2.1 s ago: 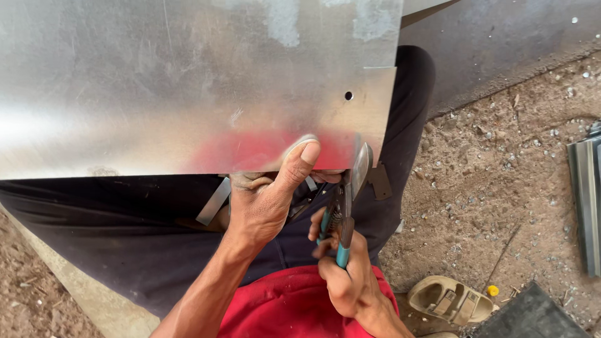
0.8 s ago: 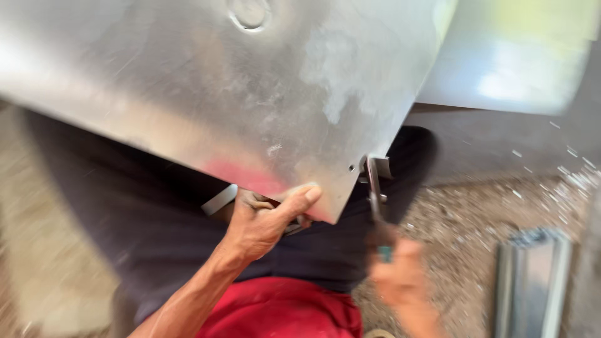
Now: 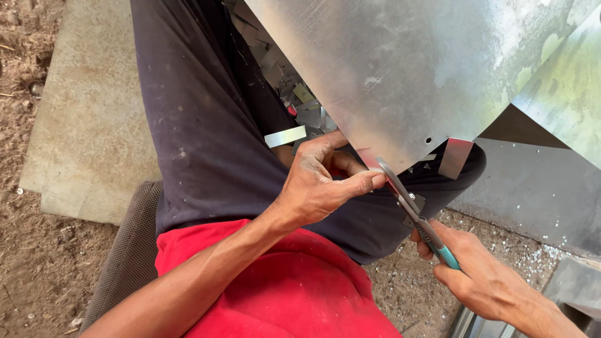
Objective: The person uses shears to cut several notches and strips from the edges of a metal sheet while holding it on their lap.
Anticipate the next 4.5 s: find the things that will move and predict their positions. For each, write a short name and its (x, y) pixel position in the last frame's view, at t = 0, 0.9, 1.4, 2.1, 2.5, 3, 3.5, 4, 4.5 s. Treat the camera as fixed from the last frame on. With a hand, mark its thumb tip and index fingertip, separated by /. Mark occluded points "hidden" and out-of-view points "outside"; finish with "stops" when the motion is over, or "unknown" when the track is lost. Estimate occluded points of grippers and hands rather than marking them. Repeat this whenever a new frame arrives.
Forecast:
notched metal sheet: (413, 61) (389, 48) (336, 3) outside outside (461, 53) (397, 11) (411, 11) (414, 18)
teal-handled shears: (415, 214) (372, 233) (372, 240) (364, 242) (410, 230) (413, 220) (398, 239) (397, 206) (417, 172)
left hand: (379, 178)/(380, 151) (363, 174)/(371, 178) (419, 155)/(429, 141) (371, 229)/(368, 217) (404, 143)/(398, 149) (483, 177)/(474, 178) (376, 66)/(375, 74) (420, 83)/(417, 90) (442, 89)/(426, 101)
right hand: (436, 269)/(424, 247) (390, 295)/(382, 279) (374, 298)/(376, 284) (367, 282)/(365, 270) (385, 283)/(375, 251) (380, 256)/(376, 238) (378, 283)/(367, 271) (399, 256)/(381, 228) (415, 217)/(405, 205)

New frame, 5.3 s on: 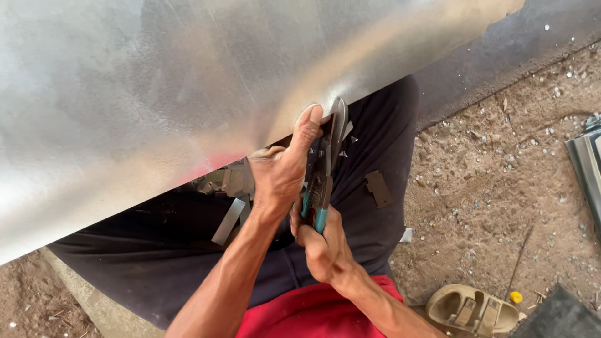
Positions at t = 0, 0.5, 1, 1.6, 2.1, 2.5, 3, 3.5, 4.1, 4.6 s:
notched metal sheet: (188, 84) (151, 84) (67, 95) (9, 144) (53, 185) (47, 207) (67, 190) (57, 177) (3, 179) (20, 179)
teal-handled shears: (325, 169) (341, 190) (334, 195) (286, 201) (247, 206) (238, 194) (268, 209) (264, 191) (338, 224) (317, 249)
left hand: (317, 120)/(312, 110) (281, 130)/(275, 124) (217, 187)/(195, 149) (127, 197)/(150, 181) (113, 233)/(132, 215) (120, 234)/(137, 217) (208, 172)/(211, 157) (213, 159)/(219, 149) (188, 217)/(159, 197) outside
right hand: (307, 229)/(297, 222) (352, 244)/(347, 237) (342, 244)/(325, 230) (340, 181)/(327, 161) (293, 242)/(283, 229) (288, 214)/(281, 206) (275, 273)/(268, 266) (265, 242)/(268, 241) (378, 253)/(377, 213) (197, 109)/(210, 117)

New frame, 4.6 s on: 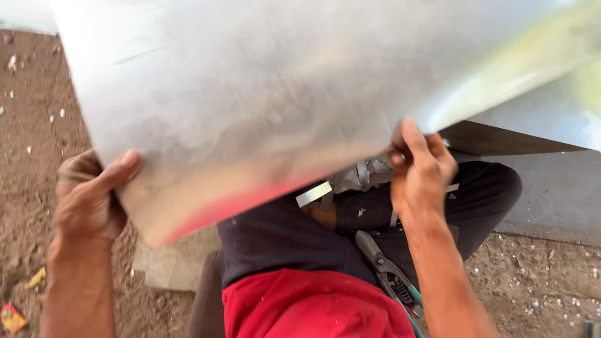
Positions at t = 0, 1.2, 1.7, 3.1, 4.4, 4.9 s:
notched metal sheet: (282, 94) (311, 76) (297, 80) (380, 84) (343, 105) (306, 110)
teal-handled shears: (388, 272) (388, 272) (388, 272) (423, 311) (427, 276) (346, 234)
small brown template plate: (454, 235) (448, 152) (471, 182) hidden (423, 217) (423, 217)
left hand: (127, 164)/(133, 155) (365, 187)/(371, 202) (360, 196)/(363, 205) (442, 182)/(441, 184) (289, 154)/(289, 163) (286, 218)/(290, 215)
right hand: (408, 123)/(408, 133) (458, 160)/(467, 148) (477, 196)/(468, 185) (432, 332)/(433, 309) (437, 324)/(415, 295) (371, 282)/(339, 251)

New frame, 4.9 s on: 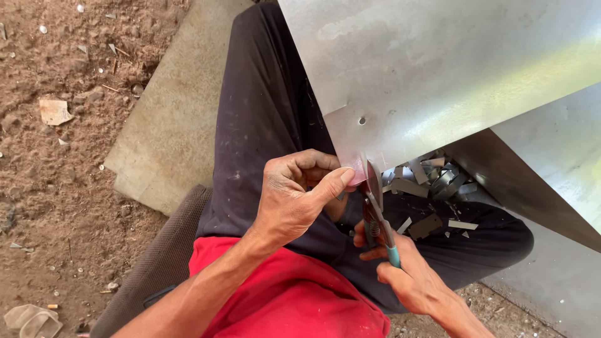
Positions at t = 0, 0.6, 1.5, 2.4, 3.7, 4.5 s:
notched metal sheet: (423, 66) (412, 64) (408, 48) (379, 25) (479, 94) (478, 100)
teal-handled shears: (378, 216) (380, 208) (385, 205) (339, 159) (441, 253) (443, 238)
left hand: (346, 173)/(348, 173) (346, 176)/(344, 180) (336, 208)/(323, 184) (262, 119)/(272, 105) (503, 214)/(500, 213) (497, 214)/(495, 209)
right hand: (384, 272)/(358, 228) (388, 256)/(378, 239) (393, 251)/(391, 245) (370, 204)/(348, 181) (417, 288)/(417, 246) (424, 269)/(418, 257)

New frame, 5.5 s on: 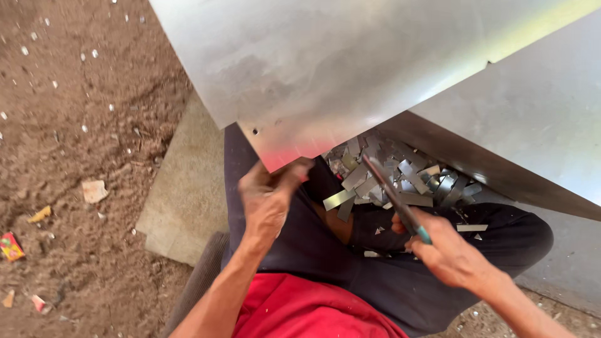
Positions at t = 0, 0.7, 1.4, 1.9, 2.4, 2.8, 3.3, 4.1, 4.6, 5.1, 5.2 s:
notched metal sheet: (338, 61) (336, 69) (325, 78) (333, 75) (340, 77) (321, 81) (345, 70) outside (529, 7) outside outside
teal-handled shears: (396, 200) (391, 169) (348, 197) (376, 183) (371, 185) (340, 197) (342, 202) hidden hidden hidden hidden
left hand: (310, 171)/(303, 154) (311, 150)/(319, 143) (316, 154)/(317, 145) (306, 152)/(310, 146) (310, 153)/(312, 147) (312, 156)/(313, 150) (288, 162)/(289, 151) (213, 103)/(218, 107) (318, 116)/(339, 125) outside outside
right hand: (414, 244)/(397, 221) (412, 205)/(404, 195) (339, 243)/(334, 229) (396, 220)/(383, 203) (382, 231)/(372, 220) (336, 243)/(331, 232) (345, 250)/(334, 233) (391, 219)/(388, 205) (521, 229)/(497, 209) outside outside

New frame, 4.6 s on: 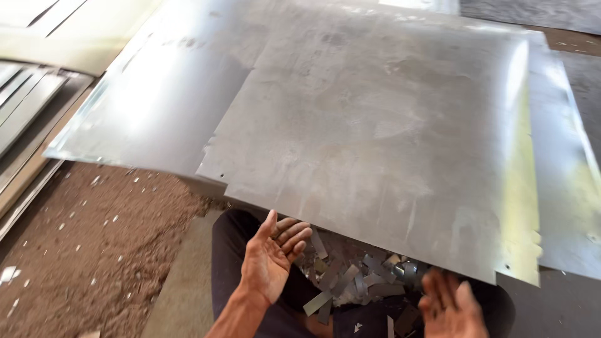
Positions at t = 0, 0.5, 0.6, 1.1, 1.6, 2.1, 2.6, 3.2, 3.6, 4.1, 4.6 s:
notched metal sheet: (385, 131) (433, 78) (430, 39) outside hidden hidden hidden hidden hidden hidden hidden
large metal sheet with ring mark: (150, 103) (150, 103) (150, 103) (150, 103) (150, 103) (150, 103) (150, 103) (150, 103) (150, 103) (418, 130) (405, 143)
left hand: (272, 216)/(291, 220) (344, 111)/(354, 128) (355, 67)/(366, 80) (418, 83)/(423, 89) (403, 127)/(409, 133) (413, 157)/(417, 161) (425, 165)/(428, 170) (429, 164)/(432, 170) (433, 171)/(437, 174) (392, 221)/(395, 227) (384, 192)/(385, 204)
right hand: (468, 284)/(449, 271) (569, 197)/(550, 196) (571, 148)/(538, 152) (417, 148)/(425, 137) (400, 207)/(422, 184) (430, 221)/(441, 209) (452, 235)/(461, 227) (408, 259)/(424, 240) (415, 257)/(428, 240) outside outside

